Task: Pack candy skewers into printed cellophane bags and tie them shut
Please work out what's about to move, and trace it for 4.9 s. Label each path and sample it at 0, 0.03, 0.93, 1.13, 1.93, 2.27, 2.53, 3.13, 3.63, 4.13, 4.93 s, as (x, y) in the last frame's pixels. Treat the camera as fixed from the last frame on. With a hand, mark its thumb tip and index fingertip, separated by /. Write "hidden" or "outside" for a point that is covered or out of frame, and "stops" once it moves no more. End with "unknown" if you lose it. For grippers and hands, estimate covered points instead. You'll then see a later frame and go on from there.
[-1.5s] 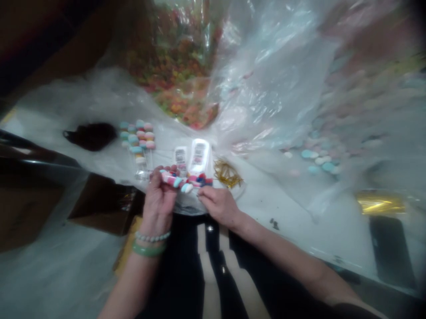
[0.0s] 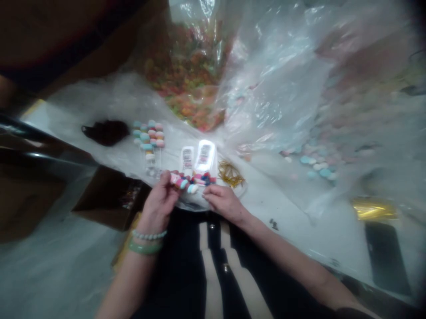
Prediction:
blue and white candy skewer: (186, 185) (185, 185) (187, 180) (186, 181) (180, 187) (184, 184) (179, 178) (177, 175) (174, 176) (186, 179) (190, 169)
printed cellophane bag: (166, 177) (165, 177) (173, 169) (173, 171) (167, 179) (174, 177) (171, 175) (173, 171) (169, 174) (186, 177) (190, 166)
left hand: (168, 171)/(174, 173) (168, 172)/(173, 173) (189, 174)/(189, 173) (187, 172)/(190, 174) (182, 181)/(178, 185) (192, 182)/(191, 183) (187, 174)/(186, 179) (192, 176)/(196, 178) (191, 175)/(194, 174) (193, 197)/(193, 205) (188, 182)/(186, 188)
right hand: (204, 196)/(204, 202) (203, 197)/(204, 202) (201, 194)/(198, 196) (201, 193)/(197, 195) (202, 194)/(204, 195) (200, 194)/(199, 199) (202, 194)/(198, 195) (199, 192)/(189, 190) (189, 184)/(188, 190) (184, 194)/(185, 185) (241, 174)/(237, 178)

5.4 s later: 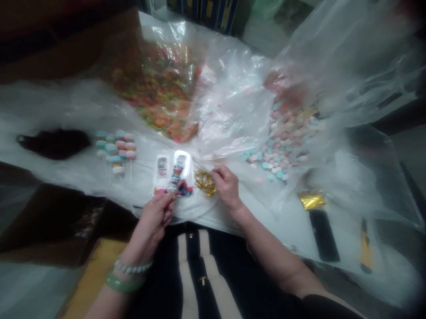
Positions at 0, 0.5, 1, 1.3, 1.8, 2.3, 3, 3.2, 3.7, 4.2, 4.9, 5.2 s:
blue and white candy skewer: (176, 177) (179, 172) (192, 179) (191, 181) (189, 184) (191, 180) (169, 164) (161, 158) (147, 226) hidden hidden hidden
printed cellophane bag: (177, 174) (179, 169) (194, 175) (192, 177) (190, 182) (192, 177) (171, 161) (162, 155) (150, 226) hidden hidden hidden
gold twist tie: (208, 173) (203, 184) (198, 192) (188, 201) (183, 197) (186, 195) (159, 193) (148, 192) hidden hidden hidden hidden
left hand: (175, 191)/(173, 200) (185, 185)/(184, 190) (190, 193)/(185, 200) (188, 194)/(184, 202) (189, 196)/(182, 202) (188, 188)/(181, 199) (155, 203)/(163, 209) (144, 190)/(143, 189) (140, 234)/(147, 222) (56, 228)/(52, 224) (149, 177)/(151, 183) (158, 178)/(152, 176)
right hand: (213, 173)/(211, 177) (210, 187)/(205, 189) (200, 192)/(197, 192) (190, 203)/(189, 201) (184, 198)/(176, 193) (187, 195)/(190, 186) (166, 201)/(166, 209) (148, 183)/(148, 197) (135, 227)/(142, 235) (162, 189)/(160, 188) (184, 177)/(178, 175) (176, 176)/(171, 174)

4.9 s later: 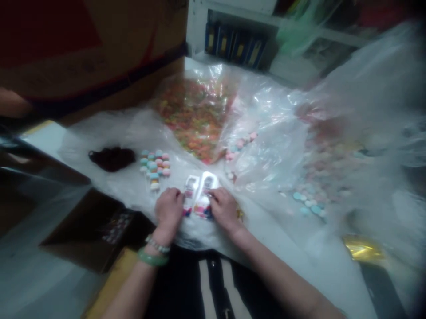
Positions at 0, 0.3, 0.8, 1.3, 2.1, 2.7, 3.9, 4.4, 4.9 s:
printed cellophane bag: (190, 193) (189, 191) (187, 196) (169, 212) (136, 226) (153, 212) (156, 204) (167, 204) (168, 201)
printed cellophane bag: hidden hidden (198, 208) (202, 199) (202, 193) stops
pink and white candy skewer: (165, 165) (165, 165) (165, 165) (165, 165) (170, 166) (179, 189) (192, 213) (189, 219) (191, 216)
left hand: (180, 193)/(180, 199) (187, 196)/(182, 192) (192, 195)/(191, 195) (176, 212)/(175, 208) (142, 226)/(143, 221) (164, 208)/(157, 209) (159, 201)/(156, 203) (172, 201)/(171, 202) (181, 202)/(177, 202)
right hand: (212, 198)/(206, 195) (205, 196)/(200, 194) (194, 200)/(195, 197) (211, 190)/(212, 180) (178, 184)/(174, 185) (177, 225)/(180, 220) (219, 231)/(208, 220) (212, 234)/(204, 235) (208, 236)/(203, 240)

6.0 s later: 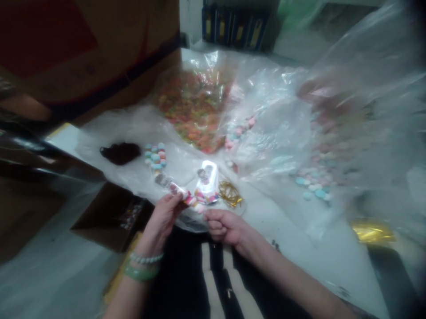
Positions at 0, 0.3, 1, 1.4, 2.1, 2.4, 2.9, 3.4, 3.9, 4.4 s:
left hand: (185, 193)/(186, 195) (181, 190)/(181, 193) (183, 189)/(183, 190) (186, 190)/(184, 191) (185, 191)/(181, 198) (183, 192)/(182, 186) (184, 187)/(188, 190) (184, 189)/(190, 190) (185, 187)/(192, 188) (186, 188)/(184, 184)
right hand: (204, 218)/(207, 220) (204, 217)/(205, 221) (204, 217)/(203, 217) (207, 216)/(203, 220) (211, 212)/(209, 219) (206, 215)/(201, 218) (205, 218)/(205, 217) (204, 218)/(206, 217) (211, 212)/(208, 218) (211, 208)/(209, 215)

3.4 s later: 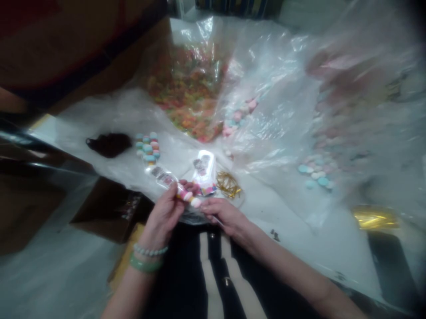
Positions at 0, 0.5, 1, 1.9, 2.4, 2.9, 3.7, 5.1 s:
printed cellophane bag: (168, 182) (168, 179) (165, 178) (170, 179) (171, 179) (172, 179) (155, 179) (156, 178)
pink and white candy skewer: (186, 196) (188, 193) (190, 192) (189, 192) (189, 191) (189, 191) (175, 198) (172, 194)
left hand: (178, 181)/(184, 183) (178, 180)/(186, 181) (179, 181)/(177, 177) (179, 181)/(181, 180) (181, 180)/(182, 181) (184, 179)/(185, 179) (163, 179)/(164, 177) (163, 178)/(168, 178)
right hand: (200, 211)/(202, 210) (206, 205)/(204, 211) (206, 201)/(205, 208) (203, 205)/(203, 205) (203, 204)/(201, 203) (205, 203)/(201, 206) (194, 223)/(190, 225) (187, 215)/(190, 210)

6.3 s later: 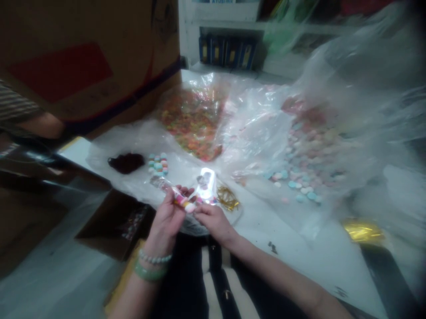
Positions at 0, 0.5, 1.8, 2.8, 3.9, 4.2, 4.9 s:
printed cellophane bag: (168, 190) (169, 189) (172, 187) (171, 183) (177, 185) stops
pink and white candy skewer: (181, 201) (184, 200) (185, 199) (188, 200) (190, 199) stops
left hand: (172, 186)/(179, 189) (176, 187)/(184, 189) (178, 183)/(182, 189) (172, 184)/(189, 184) (175, 182)/(185, 181) (183, 181)/(189, 184) (188, 186)/(194, 188)
right hand: (194, 216)/(191, 218) (198, 213)/(197, 212) (201, 214)/(197, 219) (204, 214)/(202, 218) (206, 213)/(202, 217) stops

